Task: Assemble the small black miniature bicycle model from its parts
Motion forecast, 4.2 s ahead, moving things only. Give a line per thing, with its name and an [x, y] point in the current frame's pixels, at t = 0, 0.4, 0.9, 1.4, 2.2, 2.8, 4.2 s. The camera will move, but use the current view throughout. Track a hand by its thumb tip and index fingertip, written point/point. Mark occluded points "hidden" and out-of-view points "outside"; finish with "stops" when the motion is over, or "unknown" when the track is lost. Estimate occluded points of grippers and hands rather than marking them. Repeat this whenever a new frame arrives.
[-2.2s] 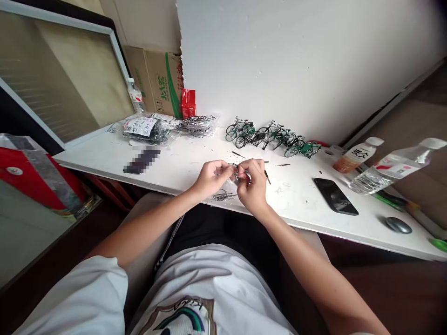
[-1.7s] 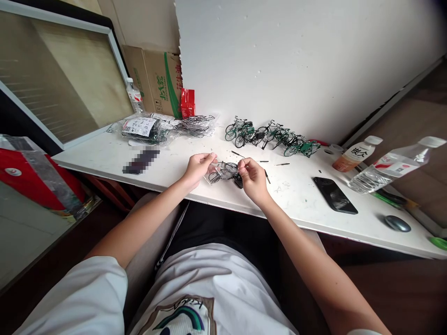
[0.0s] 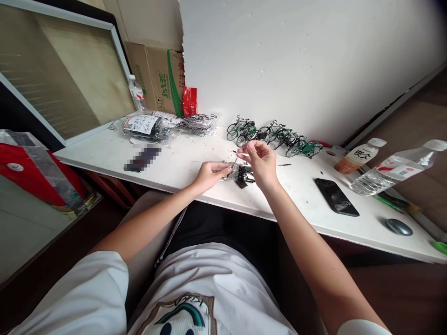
clear plastic parts bag: [231, 171] [231, 171] [226, 173] [232, 169] [233, 159] [242, 153] [241, 150]
right hand: [249, 140]/[248, 147] [269, 138]/[269, 147] [261, 141]/[248, 148] [243, 169]/[238, 164] [239, 163]/[239, 165] [253, 151]/[250, 150] [251, 153]/[250, 152]

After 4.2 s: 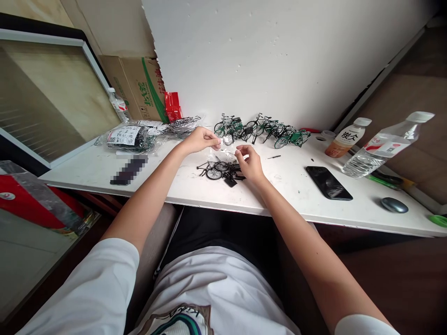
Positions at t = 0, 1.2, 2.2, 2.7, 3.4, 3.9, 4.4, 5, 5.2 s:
clear plastic parts bag: [226, 149] [218, 139] [196, 124] hidden hidden hidden hidden hidden hidden
left hand: [225, 142]/[221, 146] [215, 129]/[210, 136] [194, 125]/[192, 124] unknown
right hand: [236, 150]/[237, 149] [234, 153]/[234, 149] [243, 145]/[242, 146] [245, 145]/[243, 147] [238, 172]/[238, 173] [243, 166]/[245, 166] [245, 163]/[246, 162] [218, 177]/[218, 157] [219, 177]/[218, 165]

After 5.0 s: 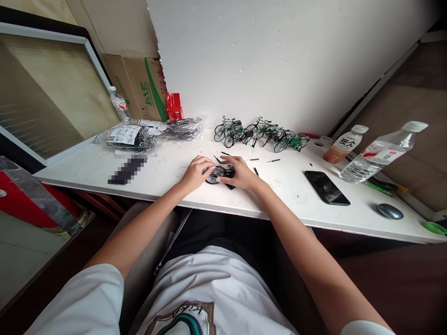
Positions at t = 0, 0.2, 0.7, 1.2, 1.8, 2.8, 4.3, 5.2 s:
miniature spoked bicycle wheel: hidden hidden hidden hidden hidden [224, 162] [220, 170] [227, 161]
left hand: [215, 167]/[218, 168] [214, 167]/[217, 168] [209, 163]/[211, 164] [201, 164]/[205, 164] [210, 170]/[216, 162] [213, 169]/[213, 169] [212, 172]/[211, 175] [203, 167]/[205, 166]
right hand: [218, 179]/[219, 159] [219, 179]/[218, 167] [222, 175]/[221, 171] [221, 173]/[221, 167] [224, 166]/[221, 166] [230, 158]/[227, 160] [222, 166]/[223, 168] [235, 154]/[234, 158]

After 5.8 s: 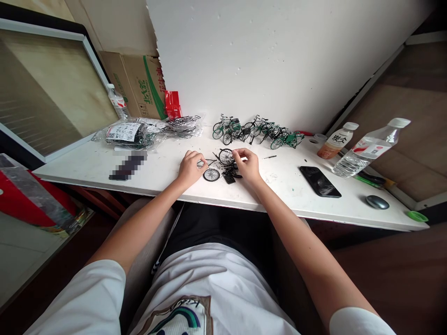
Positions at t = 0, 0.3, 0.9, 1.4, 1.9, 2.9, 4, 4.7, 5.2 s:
miniature spoked bicycle wheel: [226, 156] [222, 159] [216, 159] [218, 160] [217, 161] [213, 159] [204, 156] stops
small black bicycle basket: hidden hidden hidden hidden hidden hidden [237, 164] [246, 155] [245, 156]
left hand: [204, 163]/[204, 166] [205, 161]/[205, 162] [211, 156]/[209, 162] [213, 160]/[211, 158] [215, 162]/[212, 159] [211, 156]/[207, 158] [203, 152]/[197, 154] stops
right hand: [233, 150]/[232, 154] [230, 153]/[229, 157] [222, 160]/[223, 161] [226, 159]/[223, 157] [224, 158]/[224, 159] [227, 156]/[226, 161] [242, 164]/[239, 165] [251, 150]/[251, 159] [249, 153]/[248, 157]

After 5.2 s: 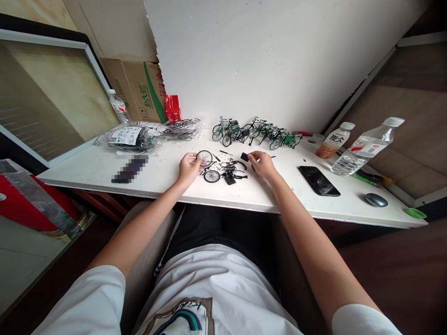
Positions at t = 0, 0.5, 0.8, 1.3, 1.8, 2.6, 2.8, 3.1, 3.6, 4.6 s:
miniature spoked bicycle wheel: [205, 159] [205, 159] [205, 159] [205, 159] [205, 160] [190, 167] stops
small black bicycle basket: [244, 157] [245, 156] [244, 159] [243, 158] [244, 158] [241, 158] [241, 158] [238, 158] [234, 157] [221, 157]
flat black rectangular model piece: [230, 181] [230, 181] [230, 181] [230, 181] [230, 181] [230, 181] [230, 181] [230, 181] [229, 177] [218, 165]
left hand: [203, 155]/[198, 156] [204, 155]/[198, 157] [204, 155]/[198, 157] [204, 156]/[198, 157] [204, 156]/[199, 156] [188, 163]/[188, 162] [199, 163]/[198, 161] [234, 187]/[231, 178] [232, 179]/[230, 180] [218, 159]/[219, 162]
right hand: [248, 154]/[247, 158] [247, 151]/[249, 158] [245, 157]/[246, 158] [246, 153]/[247, 159] [247, 153]/[247, 160] [246, 157]/[245, 158] [246, 157]/[244, 158] [242, 156]/[241, 157] [238, 155]/[238, 156] [222, 161]/[223, 155]

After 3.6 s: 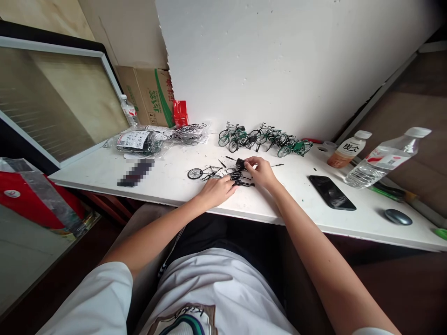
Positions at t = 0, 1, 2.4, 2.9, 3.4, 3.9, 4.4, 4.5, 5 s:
small black bicycle basket: [240, 164] [227, 164] [225, 165] [224, 165] [223, 167] [222, 169] [225, 170] [228, 170] [229, 172]
flat black rectangular model piece: [234, 184] [223, 172] [223, 170] [223, 170] [222, 168] [222, 170] [224, 172] [227, 172] [228, 174]
left hand: [237, 187]/[235, 188] [224, 166]/[225, 169] [228, 171]/[226, 166] [228, 171]/[226, 166] [227, 172]/[221, 168] [228, 173]/[218, 170] [231, 175]/[222, 172] [230, 174]/[225, 171] [229, 177]/[228, 176]
right hand: [245, 163]/[244, 163] [228, 168]/[229, 162] [227, 171]/[226, 164] [226, 171]/[226, 165] [226, 172]/[223, 166] [227, 170]/[223, 169] [230, 168]/[227, 168] [232, 167]/[229, 167] [232, 169]/[231, 170]

